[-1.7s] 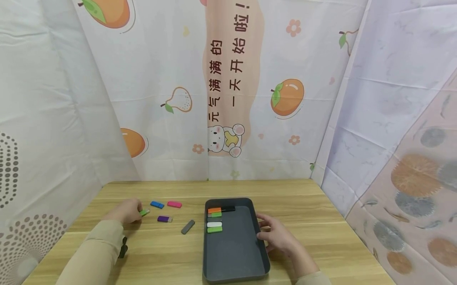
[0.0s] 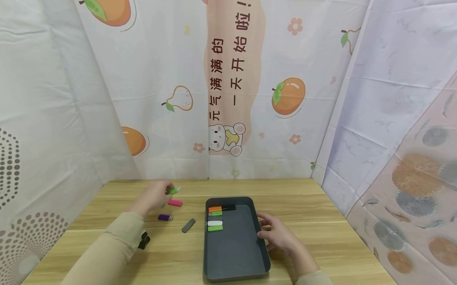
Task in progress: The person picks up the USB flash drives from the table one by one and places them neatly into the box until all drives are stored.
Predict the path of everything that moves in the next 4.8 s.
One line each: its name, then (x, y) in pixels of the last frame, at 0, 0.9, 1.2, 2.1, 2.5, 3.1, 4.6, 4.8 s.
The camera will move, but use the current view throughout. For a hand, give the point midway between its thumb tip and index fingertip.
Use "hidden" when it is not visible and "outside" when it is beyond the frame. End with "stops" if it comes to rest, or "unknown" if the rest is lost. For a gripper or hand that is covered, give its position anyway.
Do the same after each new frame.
green USB flash drive: (174, 191) (199, 192) (204, 193) (219, 200) (221, 202) (227, 207) (232, 212) (231, 212)
left hand: (168, 196) (194, 197) (200, 198) (213, 205) (214, 208) (218, 213) (222, 218) (222, 218)

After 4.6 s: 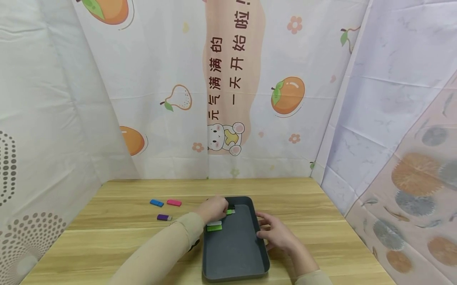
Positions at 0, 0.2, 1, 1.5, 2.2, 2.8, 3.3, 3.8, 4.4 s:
left hand: (221, 217) (221, 217) (227, 206) (217, 199) (198, 187) (177, 185) (164, 186) (158, 192) (155, 203)

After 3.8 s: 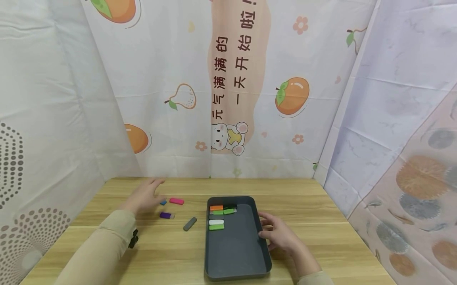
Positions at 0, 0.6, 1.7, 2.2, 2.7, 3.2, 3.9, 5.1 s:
blue USB flash drive: (164, 203) (164, 203) (159, 203) (160, 206) (159, 206) (159, 206) (163, 199) (183, 191)
left hand: (161, 190) (158, 201) (154, 209) (152, 210) (150, 212) (149, 213) (154, 206) (177, 196)

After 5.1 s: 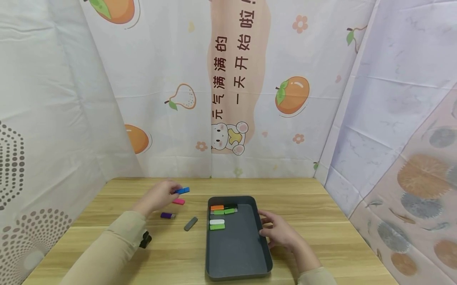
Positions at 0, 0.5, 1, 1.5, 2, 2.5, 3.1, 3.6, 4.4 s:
blue USB flash drive: (183, 191) (192, 193) (203, 197) (214, 200) (222, 204) (229, 207) (233, 211) (233, 213) (234, 215)
left hand: (177, 196) (186, 198) (198, 202) (209, 206) (217, 209) (223, 211) (226, 216) (227, 218) (227, 220)

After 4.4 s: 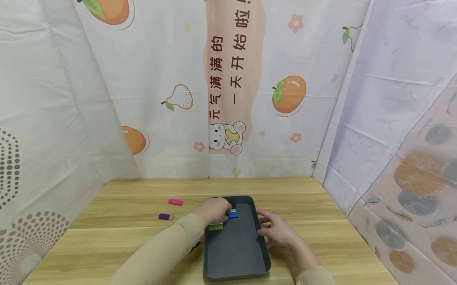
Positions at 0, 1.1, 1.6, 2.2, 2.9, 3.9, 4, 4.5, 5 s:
left hand: (225, 220) (224, 207) (218, 197) (203, 191) (185, 192) (169, 208) (168, 211) (167, 218) (163, 223)

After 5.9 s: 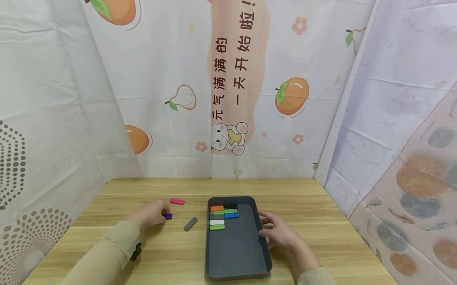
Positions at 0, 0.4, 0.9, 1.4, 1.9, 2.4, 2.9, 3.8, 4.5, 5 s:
purple USB flash drive: (169, 216) (170, 215) (171, 209) (174, 202) (176, 200) (186, 200) (195, 200) (215, 205) (227, 208) (231, 213)
left hand: (162, 222) (162, 221) (166, 215) (169, 209) (172, 206) (182, 206) (191, 206) (211, 210) (223, 213) (226, 218)

